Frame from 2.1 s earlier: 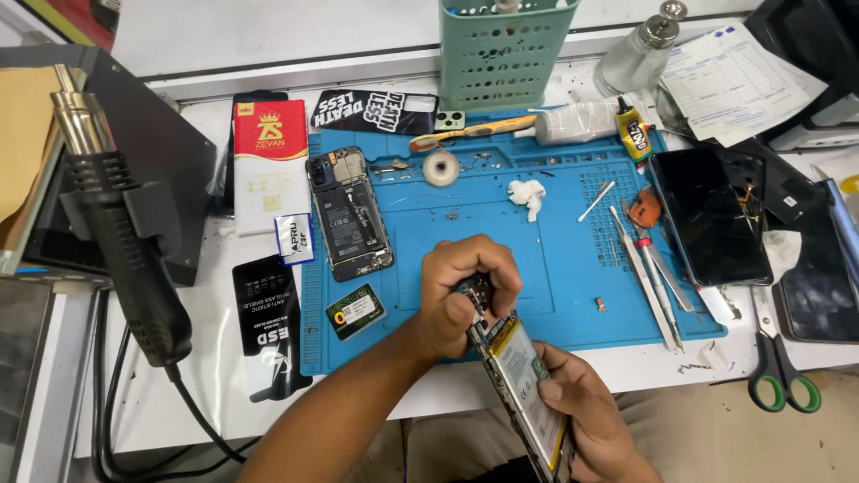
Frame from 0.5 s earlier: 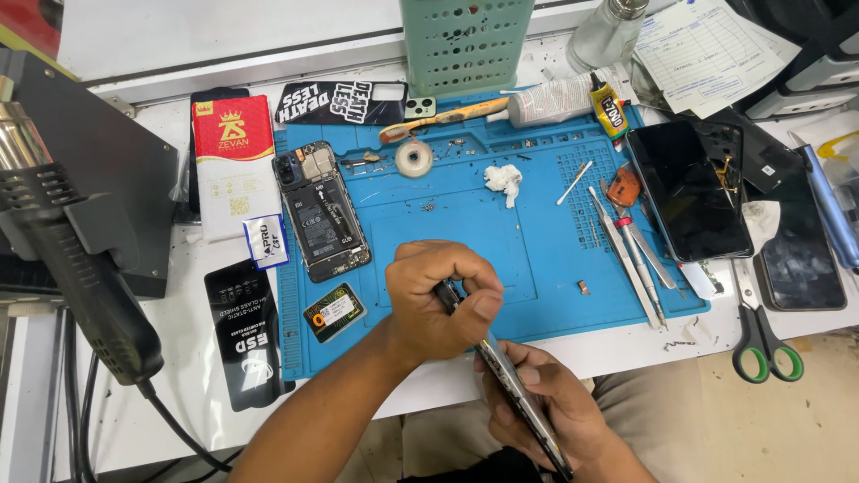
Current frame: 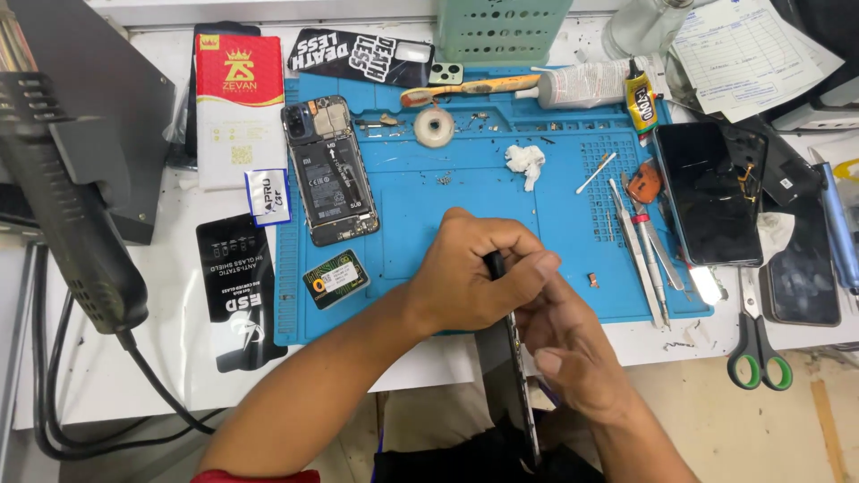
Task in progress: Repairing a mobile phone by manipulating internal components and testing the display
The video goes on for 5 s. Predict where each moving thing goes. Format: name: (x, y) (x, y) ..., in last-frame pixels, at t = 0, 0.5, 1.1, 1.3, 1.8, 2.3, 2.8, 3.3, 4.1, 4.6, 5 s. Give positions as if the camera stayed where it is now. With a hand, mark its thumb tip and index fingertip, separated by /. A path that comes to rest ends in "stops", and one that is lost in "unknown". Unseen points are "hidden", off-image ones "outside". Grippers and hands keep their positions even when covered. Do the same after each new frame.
left hand: (550, 258)/(544, 278) (552, 266)/(542, 289) (553, 262)/(538, 288) (553, 262)/(537, 291) (551, 262)/(535, 290) stops
right hand: (538, 354)/(504, 250) (527, 351)/(508, 284) (520, 346)/(501, 258) (519, 346)/(503, 256) (521, 348)/(501, 256) (521, 347)/(503, 249) (528, 345)/(506, 272) (521, 342)/(505, 248) (523, 342)/(503, 272) (520, 340)/(501, 250) (520, 340)/(500, 249)

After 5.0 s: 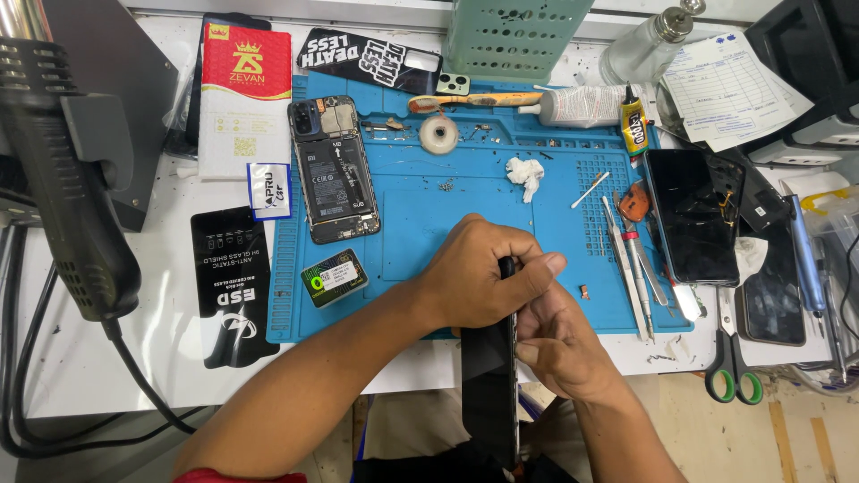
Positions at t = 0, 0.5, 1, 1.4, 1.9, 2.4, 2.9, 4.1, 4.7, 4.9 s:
opened smartphone with white and yellow battery: (491, 368) (492, 368) (492, 368) (492, 368) (491, 367) (491, 367) (491, 367) (490, 367) (499, 359) (515, 354)
left hand: (558, 264)/(536, 290) (557, 261)/(534, 290) (558, 263)/(532, 291) (557, 262)/(532, 290) (558, 263)/(532, 291) (557, 263)/(532, 291) (556, 261)/(531, 292) (556, 263)/(537, 290) (536, 263)/(540, 286) (548, 278)/(549, 288)
right hand: (519, 345)/(501, 256) (517, 343)/(499, 258) (520, 345)/(501, 260) (522, 347)/(503, 274) (521, 345)/(501, 268) (519, 345)/(498, 272) (521, 346)/(500, 273) (516, 346)/(500, 269) (492, 406)/(518, 277) (499, 406)/(536, 280)

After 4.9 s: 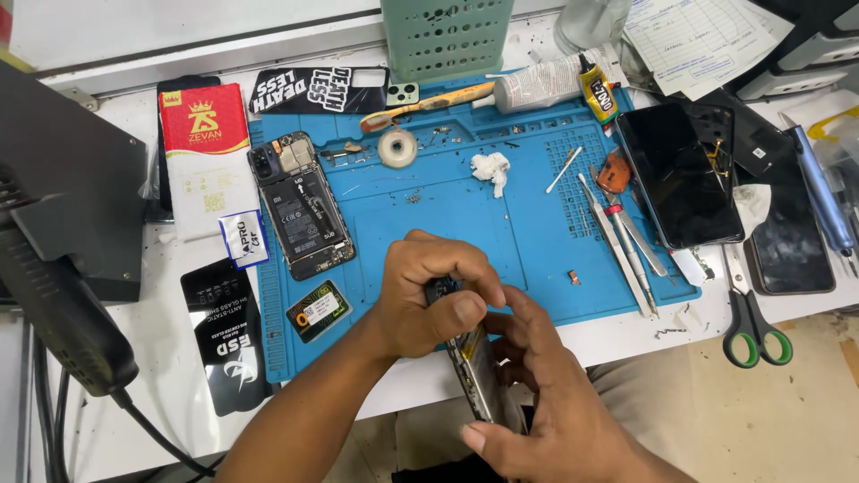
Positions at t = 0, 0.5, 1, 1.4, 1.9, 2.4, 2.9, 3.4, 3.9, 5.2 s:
opened smartphone with white and yellow battery: (475, 373) (498, 385) (505, 385) (511, 387) (546, 383) (530, 379) (529, 379) (529, 377) (530, 375) (530, 369)
left hand: (480, 298)/(499, 300) (487, 400)/(552, 324) (487, 391)/(550, 331) (491, 394)/(547, 333) (516, 360)/(565, 295) (505, 359)/(553, 298) (504, 361)/(552, 299) (503, 360)/(551, 297) (504, 359)/(548, 293) (505, 356)/(546, 283)
right hand: (471, 426)/(500, 286) (510, 451)/(513, 311) (516, 452)/(511, 309) (525, 445)/(511, 309) (554, 362)/(509, 299) (537, 358)/(492, 316) (542, 359)/(497, 298) (537, 358)/(518, 350) (538, 345)/(556, 351) (530, 345)/(498, 285)

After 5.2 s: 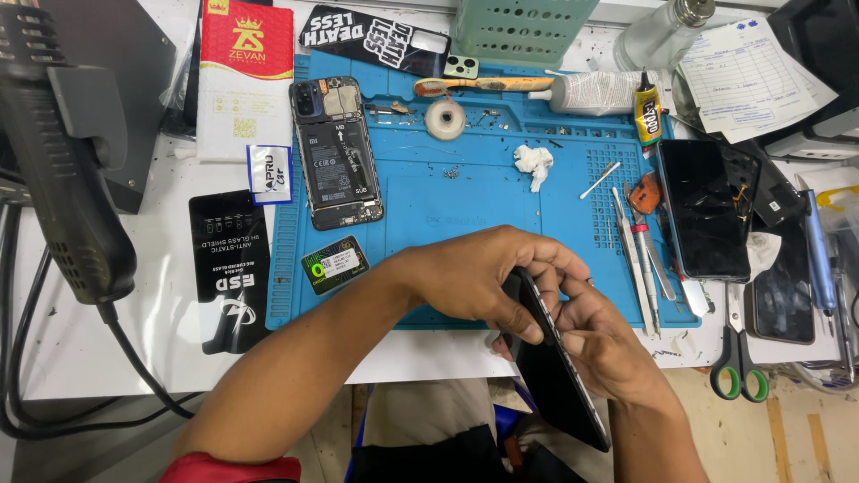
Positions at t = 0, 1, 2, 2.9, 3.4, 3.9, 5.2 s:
right hand: (557, 336)/(526, 274) (556, 334)/(528, 277) (554, 337)/(526, 278) (557, 337)/(571, 348) (575, 360)/(520, 281) (558, 343)/(523, 282) (556, 341)/(522, 295)

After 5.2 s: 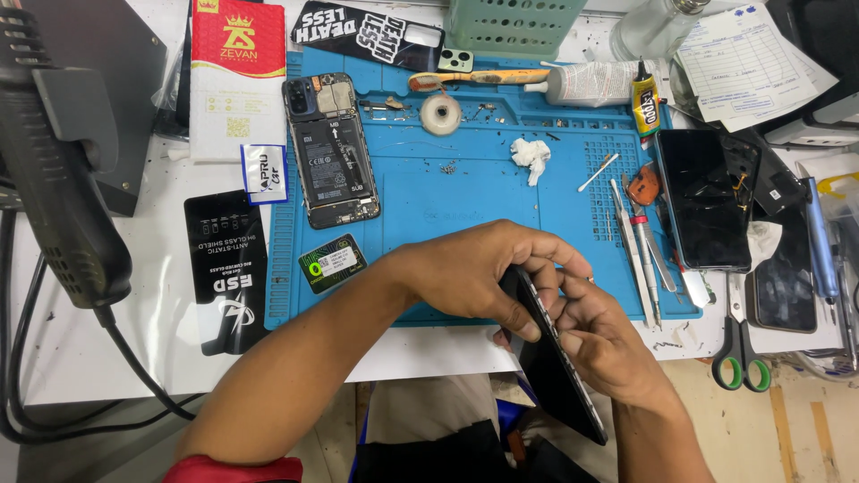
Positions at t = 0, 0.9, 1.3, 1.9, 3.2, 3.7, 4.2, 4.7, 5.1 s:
opened smartphone with white and yellow battery: (550, 357) (550, 355) (550, 355) (551, 341) (544, 299) (535, 320) (574, 296) (608, 285) (615, 280)
left hand: (536, 336)/(590, 280) (536, 333)/(585, 282) (535, 335)/(586, 283) (537, 318)/(562, 268) (539, 215)/(557, 201) (542, 230)/(569, 218) (538, 214)/(562, 190) (566, 295)/(587, 286) (569, 310)/(587, 302)
right hand: (556, 334)/(521, 288) (557, 329)/(518, 285) (556, 330)/(518, 287) (554, 316)/(505, 294) (607, 332)/(515, 290) (550, 347)/(518, 288) (632, 327)/(533, 279) (650, 330)/(564, 271) (652, 326)/(578, 253)

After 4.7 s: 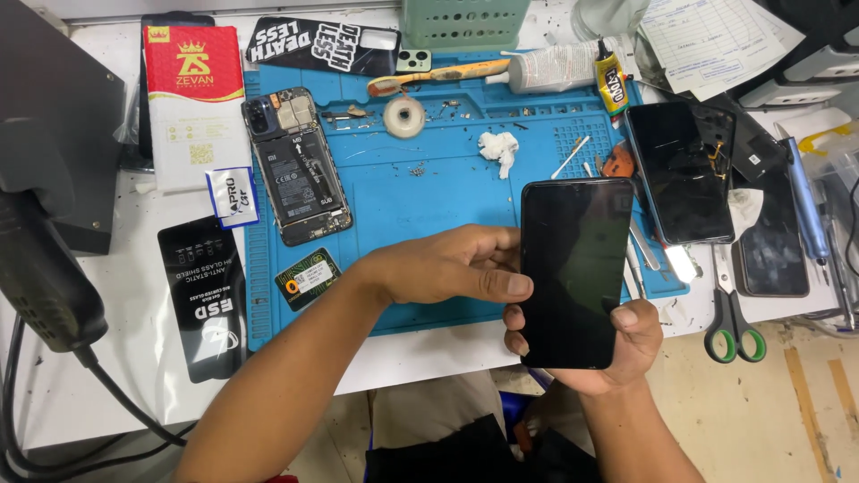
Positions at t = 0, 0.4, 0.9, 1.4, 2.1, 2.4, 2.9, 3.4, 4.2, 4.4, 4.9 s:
opened smartphone with white and yellow battery: (573, 274) (578, 268) (575, 262) (523, 250) (499, 244) (495, 239) (493, 238) (493, 239) (491, 224) (487, 224) (491, 229)
black plastic phone mid-frame: (714, 154) (714, 154) (714, 154) (714, 154) (714, 154) (714, 154) (731, 148) (768, 139) (824, 204) (662, 212) (537, 210)
left hand: (526, 290)/(554, 276) (529, 305)/(553, 293) (537, 307)/(551, 280) (558, 296)/(557, 213) (510, 257)/(546, 217) (507, 255)/(543, 211) (502, 254)/(538, 211) (504, 255)/(541, 211) (442, 166)/(545, 189) (439, 165)/(539, 185) (452, 180)/(543, 196)
right hand: (619, 315)/(531, 264) (619, 311)/(544, 244) (599, 313)/(539, 244) (512, 315)/(552, 233) (600, 323)/(613, 269) (764, 190)/(751, 189) (753, 168)/(752, 194) (794, 157)/(789, 168) outside/(839, 252) (709, 270)/(698, 253) (538, 266)/(530, 211)

